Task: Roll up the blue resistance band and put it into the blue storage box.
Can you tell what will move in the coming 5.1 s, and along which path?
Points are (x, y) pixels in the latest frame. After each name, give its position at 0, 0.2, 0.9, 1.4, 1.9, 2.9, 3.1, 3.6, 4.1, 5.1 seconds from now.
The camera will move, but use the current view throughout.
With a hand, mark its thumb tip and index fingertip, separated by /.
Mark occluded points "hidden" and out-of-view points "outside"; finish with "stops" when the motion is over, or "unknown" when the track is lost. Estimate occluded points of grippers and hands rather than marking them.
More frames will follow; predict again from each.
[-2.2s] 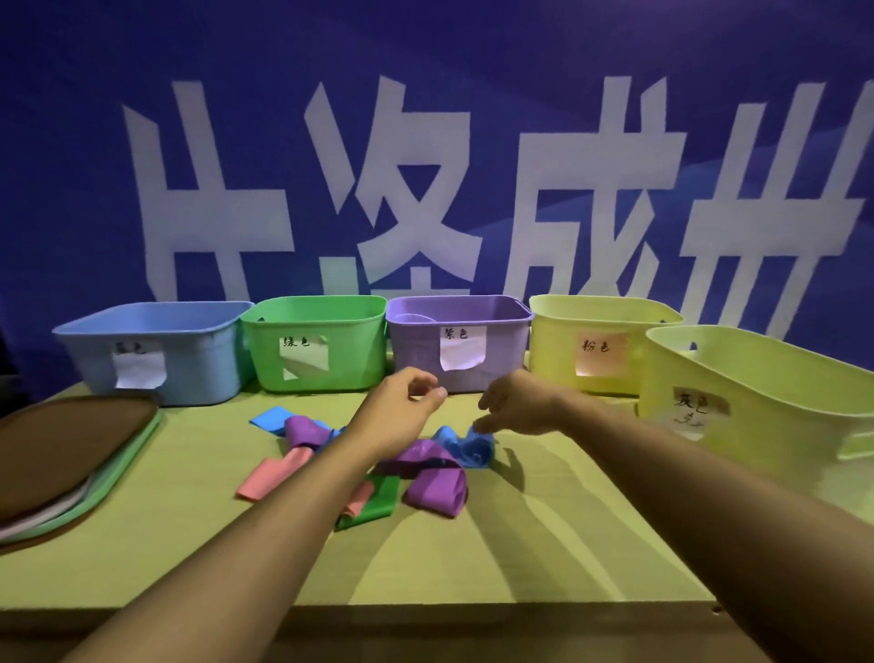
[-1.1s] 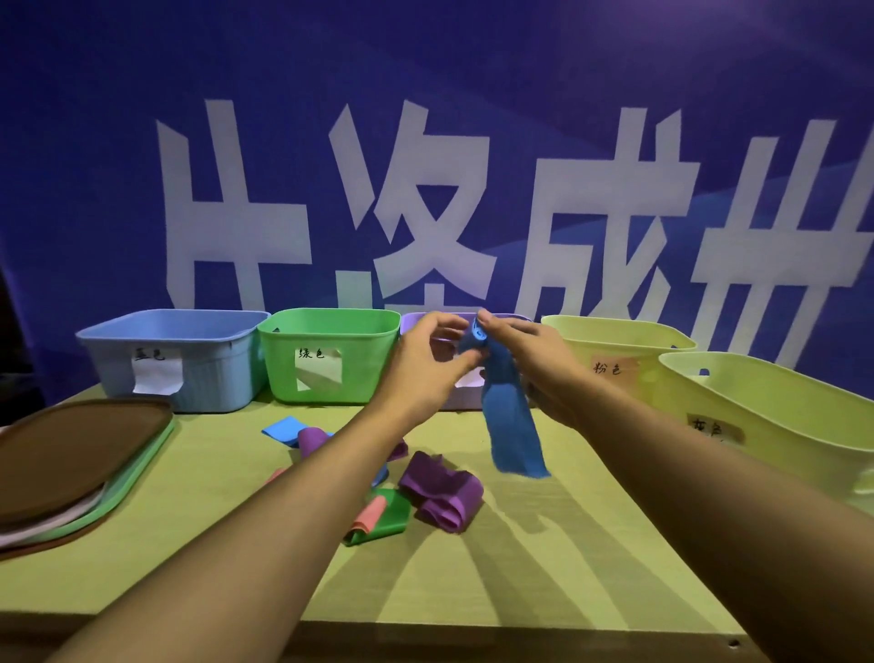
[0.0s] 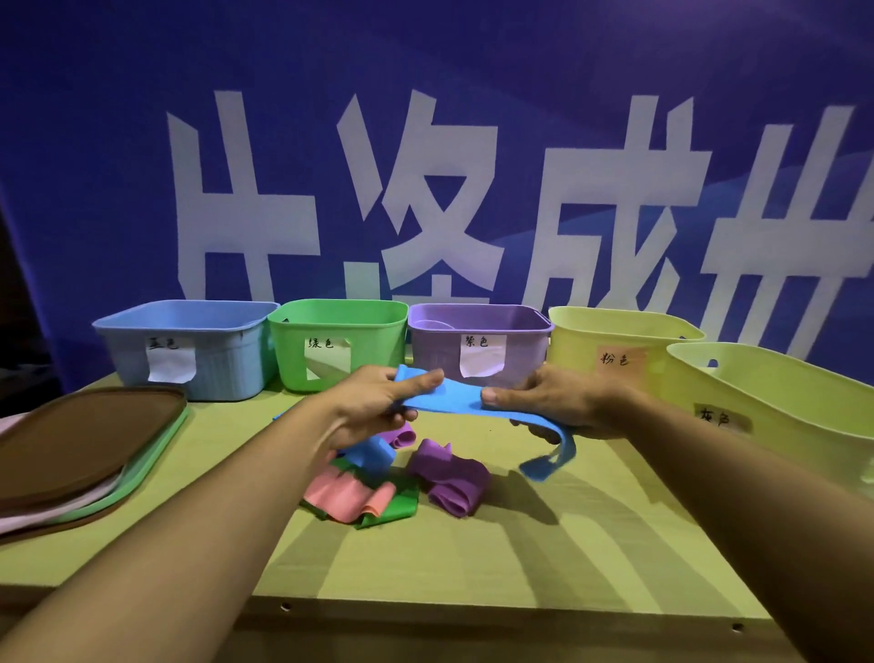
blue resistance band: (478, 402) (474, 408) (455, 414) (517, 379) (488, 363) (461, 348) (464, 343) (449, 336) (442, 332) (436, 371)
left hand: (442, 377)/(434, 392) (399, 387)/(401, 397) (373, 399)/(381, 400) (473, 481)/(477, 460) (448, 403)/(444, 386) (447, 269)/(461, 239) (444, 258)/(457, 231) (441, 242)/(448, 215) (425, 229)/(429, 204) (355, 267)/(355, 268)
right hand: (480, 396)/(514, 427) (509, 403)/(534, 436) (530, 365)/(532, 362) (537, 247)/(534, 240) (519, 282)/(515, 266) (462, 267)/(456, 275) (457, 278)/(455, 288) (442, 394)/(442, 390) (443, 443)/(439, 431) (481, 434)/(488, 440)

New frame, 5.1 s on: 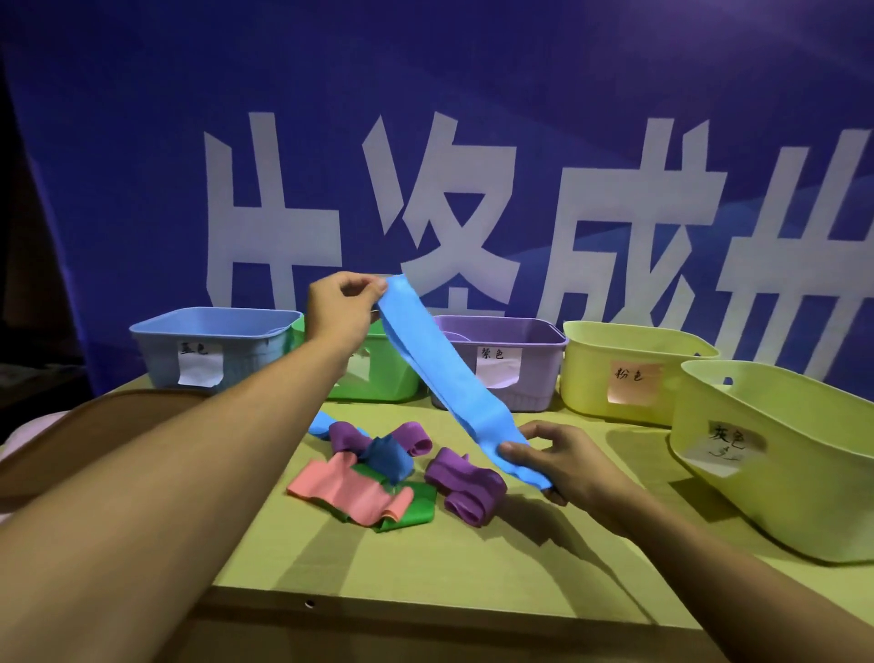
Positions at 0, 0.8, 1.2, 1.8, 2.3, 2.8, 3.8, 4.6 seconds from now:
blue resistance band: (455, 381) (461, 382) (480, 366) (495, 356) (480, 368) (483, 346) (491, 377) (495, 339)
left hand: (379, 281)/(380, 282) (439, 296)/(439, 299) (471, 294)/(471, 298) (460, 342)/(454, 325) (427, 336)/(441, 353) (438, 323)/(438, 351) (493, 261)/(494, 275) (496, 212)/(499, 223)
right hand: (498, 444)/(504, 450) (486, 424)/(486, 428) (486, 318)/(494, 313) (514, 295)/(511, 311) (490, 326)/(495, 335) (503, 322)/(508, 337) (507, 282)/(505, 287) (491, 343)/(494, 345)

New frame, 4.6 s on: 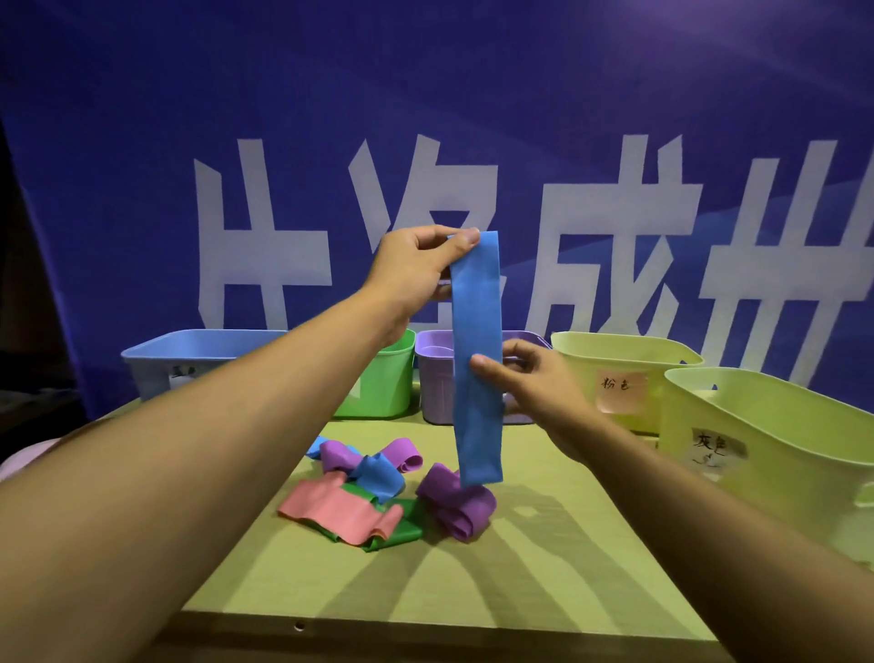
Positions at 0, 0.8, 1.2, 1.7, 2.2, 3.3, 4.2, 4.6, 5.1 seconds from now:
blue resistance band: (477, 355) (468, 349) (465, 385) (459, 416) (466, 452) (484, 454) (469, 499) (468, 504) (472, 506)
left hand: (472, 234)/(476, 243) (457, 202)/(457, 213) (446, 236)/(449, 245) (446, 283)/(450, 292) (458, 389)/(461, 391) (477, 282)/(475, 282) (455, 374)/(457, 373) (446, 398)/(446, 388) (453, 404)/(451, 391)
right hand: (473, 360)/(476, 361) (465, 458)/(466, 467) (468, 492)/(476, 511) (473, 509)/(484, 522) (490, 392)/(483, 417) (471, 368)/(463, 378) (471, 385)/(459, 399) (463, 381)/(452, 395) (460, 388)/(456, 396)

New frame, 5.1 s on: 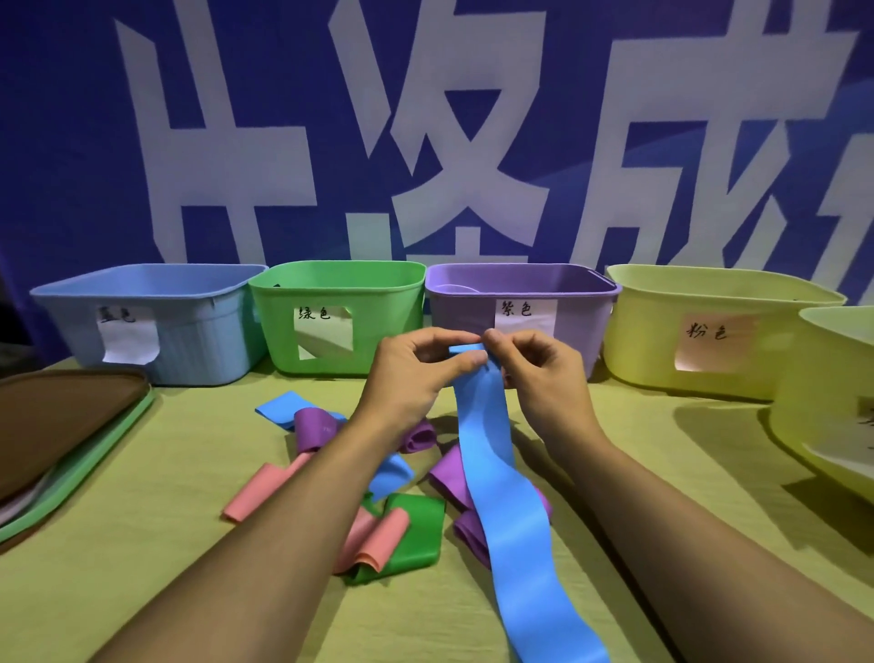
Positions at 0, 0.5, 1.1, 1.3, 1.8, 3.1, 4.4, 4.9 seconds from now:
blue resistance band: (509, 506) (508, 506) (507, 508) (507, 505) (507, 502) (502, 489) (492, 469) (487, 468)
left hand: (480, 360)/(477, 340) (465, 343)/(467, 343) (466, 355)/(466, 336) (469, 355)/(470, 338) (462, 333)/(468, 353) (463, 332)/(471, 352) (476, 351)/(470, 332) (472, 319)/(469, 368)
right hand: (491, 337)/(485, 348) (491, 337)/(487, 342) (487, 344)/(487, 334) (485, 346)/(487, 336) (480, 351)/(484, 329) (481, 344)/(473, 338) (481, 344)/(473, 348) (472, 348)/(466, 344)

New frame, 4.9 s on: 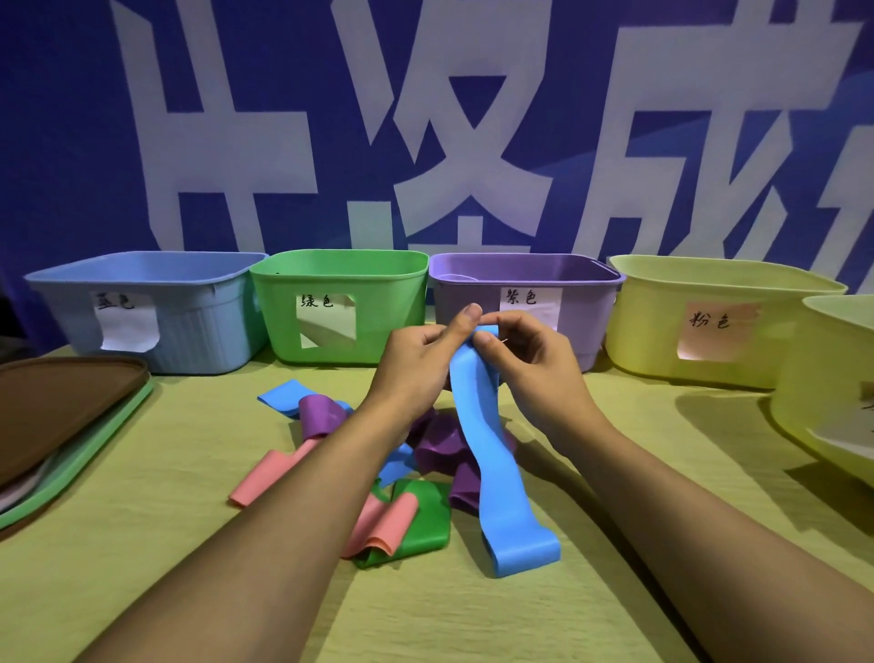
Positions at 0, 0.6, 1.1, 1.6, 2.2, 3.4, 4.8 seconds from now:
blue resistance band: (494, 454) (504, 438) (484, 405) (474, 408) (488, 408) (481, 374) (497, 362)
left hand: (481, 304)/(475, 355) (494, 331)/(492, 341) (467, 302)/(491, 330) (469, 295)/(487, 345) (490, 323)/(503, 345) (472, 306)/(479, 329) (493, 351)/(490, 328)
right hand: (479, 335)/(473, 330) (500, 305)/(479, 342) (492, 321)/(483, 325) (476, 332)/(472, 318) (512, 296)/(494, 354) (485, 328)/(482, 331) (507, 301)/(488, 345)

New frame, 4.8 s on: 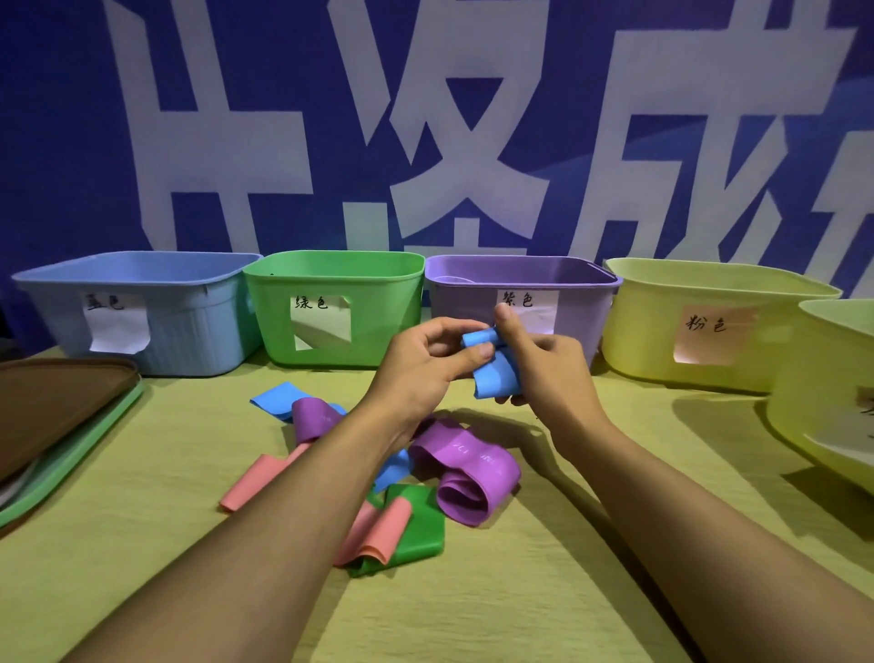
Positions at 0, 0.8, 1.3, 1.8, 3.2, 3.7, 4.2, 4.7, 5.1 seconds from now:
blue resistance band: (493, 365) (468, 347) (481, 342) (475, 339) (436, 294) (255, 235) hidden hidden hidden
blue resistance band: (393, 469) (393, 469) (393, 469) (393, 469) (393, 469) (393, 469) (393, 469) (393, 469) (383, 441)
left hand: (489, 354)/(486, 331) (464, 304)/(470, 346) (480, 337)/(485, 344) (479, 347)/(472, 332) (436, 297)/(440, 295) (258, 226)/(255, 238) (234, 257)/(213, 267) (349, 278)/(351, 285) (393, 312)/(395, 340)
right hand: (503, 304)/(484, 348) (478, 336)/(466, 337) (496, 312)/(480, 343) (486, 332)/(477, 342) (443, 339)/(451, 309) (392, 378)/(409, 334) (387, 380)/(402, 350) (384, 387)/(395, 367) (377, 422)/(392, 420)

